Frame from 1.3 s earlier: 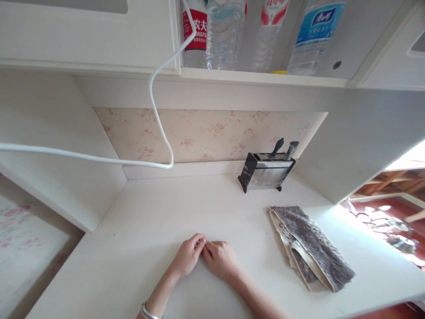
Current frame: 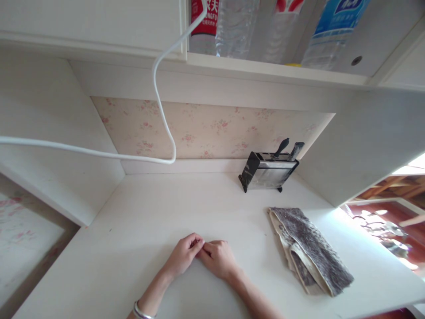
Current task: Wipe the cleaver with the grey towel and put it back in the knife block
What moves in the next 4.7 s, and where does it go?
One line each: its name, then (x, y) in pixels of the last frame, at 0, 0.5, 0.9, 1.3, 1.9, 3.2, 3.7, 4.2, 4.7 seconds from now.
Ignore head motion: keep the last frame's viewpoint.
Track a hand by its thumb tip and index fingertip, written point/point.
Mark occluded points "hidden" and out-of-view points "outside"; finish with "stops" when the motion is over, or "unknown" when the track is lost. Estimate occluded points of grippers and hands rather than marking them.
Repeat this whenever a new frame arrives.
black and steel knife block: (268, 173) (268, 173) (268, 173) (268, 173) (268, 173) (273, 170) (266, 172) (239, 170) (209, 183)
left hand: (204, 240)/(205, 247) (205, 241)/(203, 250) (206, 239)/(205, 248) (206, 237)/(205, 245) (203, 235)/(203, 244) (258, 177)/(253, 170) unknown
right hand: (201, 248)/(203, 259) (201, 250)/(201, 257) (203, 248)/(204, 256) (202, 248)/(203, 257) (201, 247)/(204, 258) (301, 166)/(299, 165) (297, 161)/(288, 163) (269, 158)/(262, 158) (236, 171)/(229, 168)

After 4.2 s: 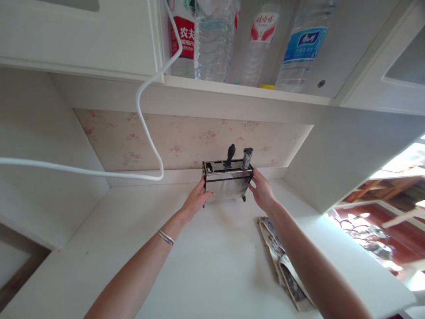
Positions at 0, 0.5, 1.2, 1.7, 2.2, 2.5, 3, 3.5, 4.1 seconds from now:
black and steel knife block: (227, 181) (197, 196) (194, 201) stops
black-handled honing steel: (230, 155) (230, 155) (230, 155) (230, 155) (194, 172) (193, 161) (183, 151) (156, 163) (129, 170)
left hand: (214, 194)/(211, 174) (178, 211)/(177, 187) (174, 191)/(174, 182) (186, 175)/(186, 170) (201, 174)/(199, 167) (203, 160)/(200, 157) (189, 143)/(186, 126) (150, 162)/(137, 140) (132, 183)/(116, 171)
right hand: (255, 169)/(249, 169) (221, 183)/(216, 180) (225, 230)/(221, 229) (231, 243)/(228, 242) (231, 243)/(229, 242) (232, 242)/(229, 242) (230, 242)/(226, 243) stops

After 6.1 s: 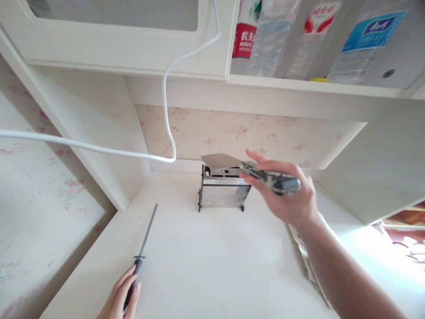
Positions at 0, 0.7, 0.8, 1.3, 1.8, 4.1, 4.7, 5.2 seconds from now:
black and steel knife block: (224, 190) (224, 190) (224, 190) (224, 190) (224, 190) (187, 168) stops
steel cleaver: (239, 167) (170, 238) (169, 241) (166, 242) (165, 238) (164, 242) stops
grey patterned towel: (305, 261) (305, 261) (305, 261) (305, 261) (305, 261) (305, 261) (305, 261) (312, 241)
left hand: (136, 292)/(136, 275) (134, 289)/(135, 275) (133, 289)/(134, 275) (125, 290)/(127, 278) (118, 288)/(120, 277) unknown
right hand: (250, 183)/(256, 168) (169, 283)/(160, 283) (168, 283)/(160, 283) (160, 283)/(153, 282) (163, 276)/(162, 277) (201, 172)/(201, 158) (213, 183)/(218, 169) (307, 261)/(309, 247)

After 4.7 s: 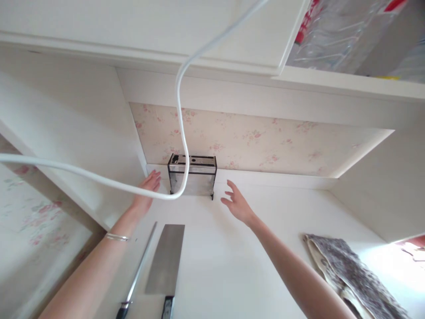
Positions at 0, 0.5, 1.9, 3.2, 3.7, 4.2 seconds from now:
grey patterned towel: (352, 277) (348, 277) (211, 269) stops
left hand: (158, 177)/(159, 171) (98, 270)/(97, 262) unknown
right hand: (224, 199)/(229, 181) (338, 296)/(336, 275) (219, 309)/(216, 278) (269, 286)/(267, 296) (272, 288)/(267, 296) (269, 284)/(267, 294)

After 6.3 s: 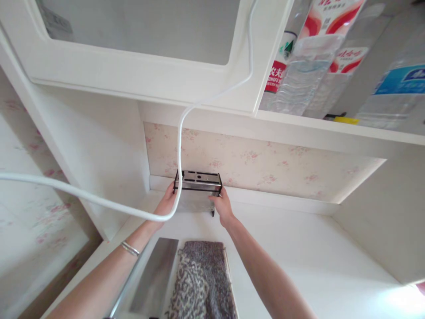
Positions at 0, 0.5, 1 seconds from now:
black and steel knife block: (197, 191) (241, 196) (252, 201)
right hand: (209, 196)/(212, 185) (254, 203)/(257, 192) unknown

